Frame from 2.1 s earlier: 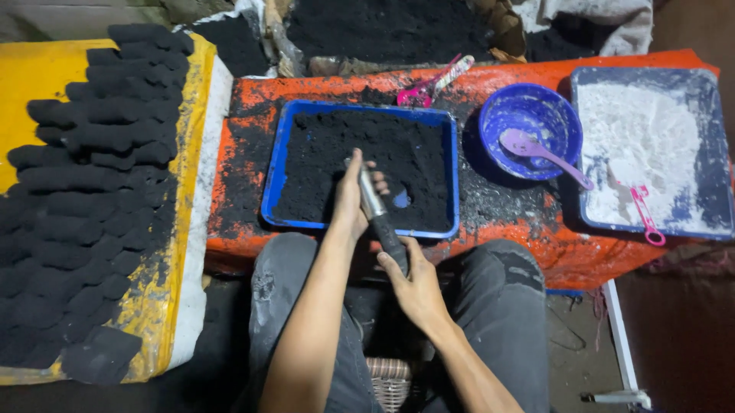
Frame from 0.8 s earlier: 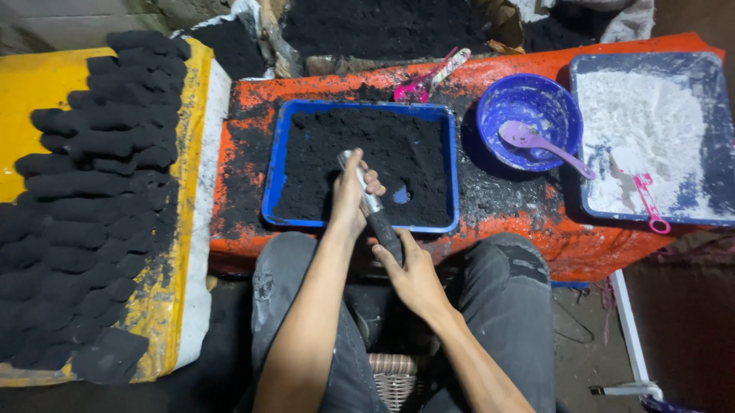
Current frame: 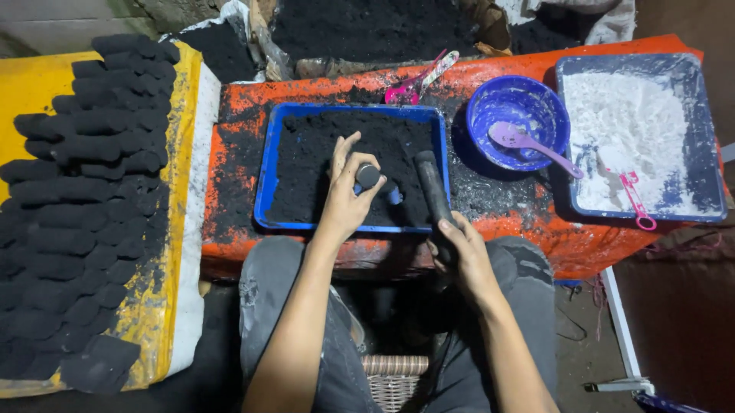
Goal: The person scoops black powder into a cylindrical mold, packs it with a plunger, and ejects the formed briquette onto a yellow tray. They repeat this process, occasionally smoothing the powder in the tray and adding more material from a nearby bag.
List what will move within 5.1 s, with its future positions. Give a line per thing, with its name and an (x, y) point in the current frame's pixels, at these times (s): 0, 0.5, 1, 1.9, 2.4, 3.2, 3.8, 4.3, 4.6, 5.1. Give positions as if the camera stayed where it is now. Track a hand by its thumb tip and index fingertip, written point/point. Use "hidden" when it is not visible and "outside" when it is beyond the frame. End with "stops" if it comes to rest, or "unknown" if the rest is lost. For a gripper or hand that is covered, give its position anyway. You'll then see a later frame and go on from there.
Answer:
silver metal tube mold: (366, 178) (388, 186) (407, 174) (334, 184) (342, 179) (350, 180) (349, 176) (355, 183) stops
black plunger rod: (438, 206) (442, 198) (448, 198) (389, 231) (383, 236) (383, 238) (383, 236) (384, 234) (386, 233) (379, 229)
left hand: (384, 179)/(376, 170) (406, 208)/(412, 191) (407, 205)/(433, 193) (328, 154)/(337, 168) (346, 152)/(347, 164) (355, 156)/(355, 169) (355, 152)/(357, 165) (363, 160)/(363, 172) stops
right hand: (441, 221)/(433, 220) (428, 212)/(427, 216) (415, 217)/(428, 213) (391, 252)/(395, 252) (387, 251)/(388, 256) (389, 252)/(387, 263) (391, 250)/(387, 262) (384, 243)/(384, 252) (381, 235)/(383, 250) (375, 232)/(394, 220)

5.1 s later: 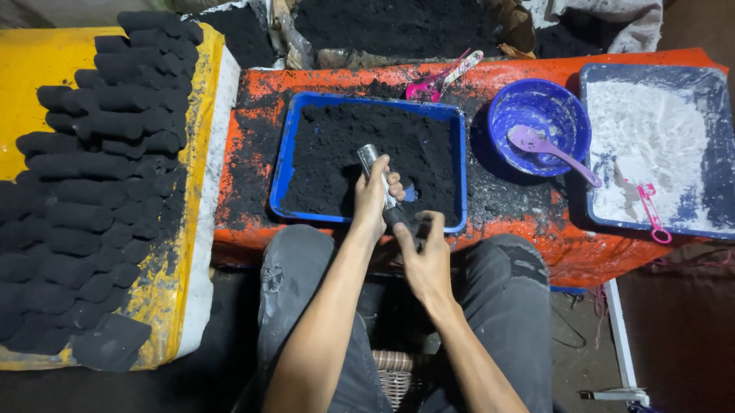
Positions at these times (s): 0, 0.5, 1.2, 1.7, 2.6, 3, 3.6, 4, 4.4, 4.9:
silver metal tube mold: (378, 177) (400, 182) (401, 195) (347, 177) (389, 159) (377, 141) (435, 130) (434, 128) (435, 129) (428, 132)
black plunger rod: (401, 225) (414, 226) (433, 229) (389, 230) (463, 144) (456, 147) (497, 149) (492, 156) (484, 164) (455, 167)
short black briquette: hidden (402, 138) (402, 138) (402, 138) (402, 138) (402, 138) (402, 138) (393, 136) (383, 134) (374, 145)
left hand: (388, 154)/(387, 168) (416, 169)/(415, 182) (409, 172)/(415, 189) (348, 149)/(332, 160) (376, 154)/(373, 149) (363, 146)/(357, 147) (396, 162)/(401, 133) (412, 153)/(408, 132) (379, 116)/(379, 118) (373, 124)/(372, 132)
right hand: (397, 228)/(415, 217) (419, 200)/(428, 204) (458, 202)/(459, 200) (401, 227)/(405, 225) (465, 134)/(489, 120) (476, 142)/(494, 133) (509, 145)/(527, 148) (506, 155)/(520, 162) (487, 172)/(503, 169) (435, 163)/(446, 148)

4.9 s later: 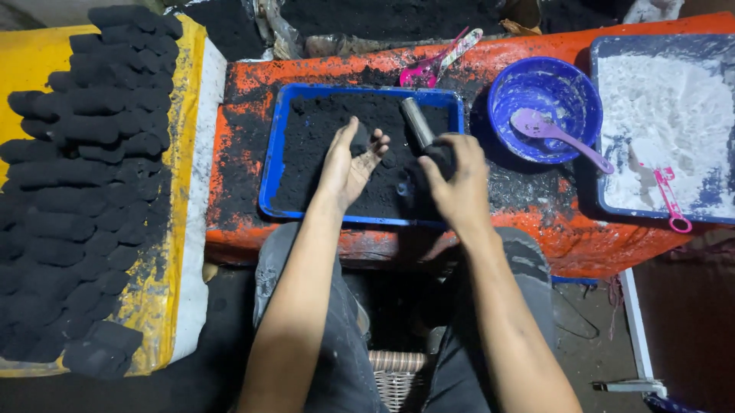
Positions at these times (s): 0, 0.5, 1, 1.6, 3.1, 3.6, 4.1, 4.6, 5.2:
short black briquette: (359, 140) (369, 144) (383, 166) hidden hidden hidden hidden hidden hidden
left hand: (358, 116)/(358, 125) (355, 124)/(374, 132) (379, 131)/(390, 152) (396, 161)/(407, 173) (366, 143)/(357, 148) (353, 141)/(353, 143) (351, 137)/(350, 137) (339, 149)/(349, 142) (348, 162)/(356, 141)
right hand: (423, 158)/(435, 141) (371, 170)/(383, 133) (375, 176)/(381, 148) (420, 135)/(394, 126) (420, 143)/(417, 142) (423, 147)/(433, 131) (393, 167)/(398, 136) (389, 161)/(390, 145) (373, 173)/(369, 159)

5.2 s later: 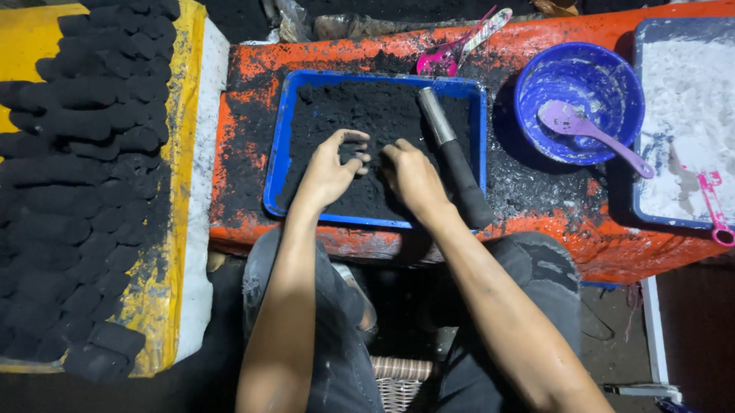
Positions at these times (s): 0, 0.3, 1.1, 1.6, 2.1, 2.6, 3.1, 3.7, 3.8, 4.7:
left hand: (360, 162)/(370, 138) (364, 149)/(375, 141) (367, 178)/(374, 142) (372, 162)/(381, 142) (382, 202)/(353, 132) (363, 164)/(377, 133) (354, 146)/(343, 118) (366, 131)/(358, 108) (356, 123)/(357, 122) (363, 156)/(330, 144)
right hand: (387, 173)/(382, 158) (404, 147)/(401, 127) (406, 188)/(393, 161) (406, 167)/(403, 152) (410, 172)/(413, 122) (396, 169)/(400, 135) (383, 172)/(390, 118) (397, 139)/(388, 121) (398, 129)/(397, 129) (390, 217)/(388, 135)

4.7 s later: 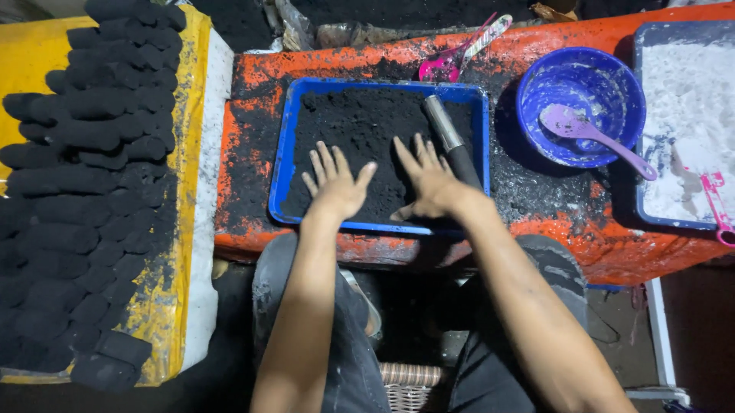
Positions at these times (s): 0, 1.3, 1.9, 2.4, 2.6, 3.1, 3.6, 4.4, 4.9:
left hand: (371, 163)/(337, 151) (367, 138)/(378, 149) (349, 140)/(342, 131) (353, 135)/(347, 135) (353, 137)/(352, 141) (419, 205)/(403, 151) (351, 140)/(348, 143) (339, 119)/(361, 149) (371, 195)/(365, 162)
right hand: (398, 223)/(395, 142) (409, 138)/(409, 138) (367, 164)/(389, 97) (390, 153)/(383, 126) (408, 134)/(401, 128) (409, 128)/(406, 108) (409, 209)/(391, 130) (395, 134)/(394, 116) (373, 149)/(364, 121)

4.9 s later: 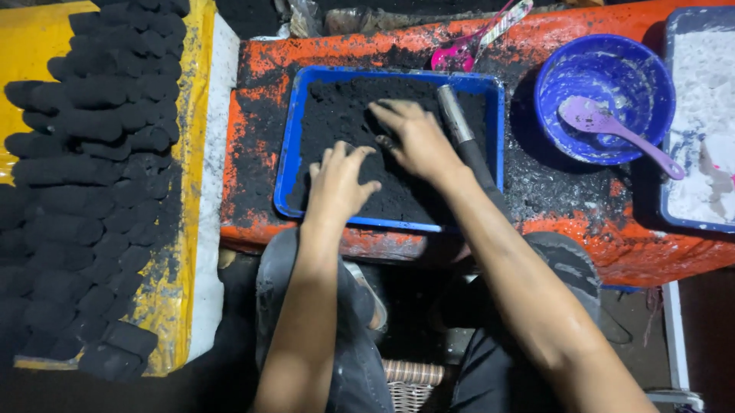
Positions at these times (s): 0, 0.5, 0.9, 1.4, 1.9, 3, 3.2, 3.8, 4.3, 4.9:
left hand: (378, 188)/(372, 154) (378, 146)/(374, 144) (364, 134)/(351, 139) (381, 163)/(372, 160) (379, 155)/(369, 160) (380, 152)/(378, 154) (363, 145)/(364, 153) (367, 143)/(366, 167) (370, 151)/(362, 119) (368, 128)/(362, 142)
right hand: (381, 140)/(372, 111) (401, 111)/(404, 104) (410, 99)/(420, 123) (412, 127)/(426, 150) (411, 186)/(408, 156) (430, 172)/(437, 162) (433, 146)/(435, 133) (417, 136)/(420, 138) (409, 159)/(405, 130) (400, 166)/(397, 133)

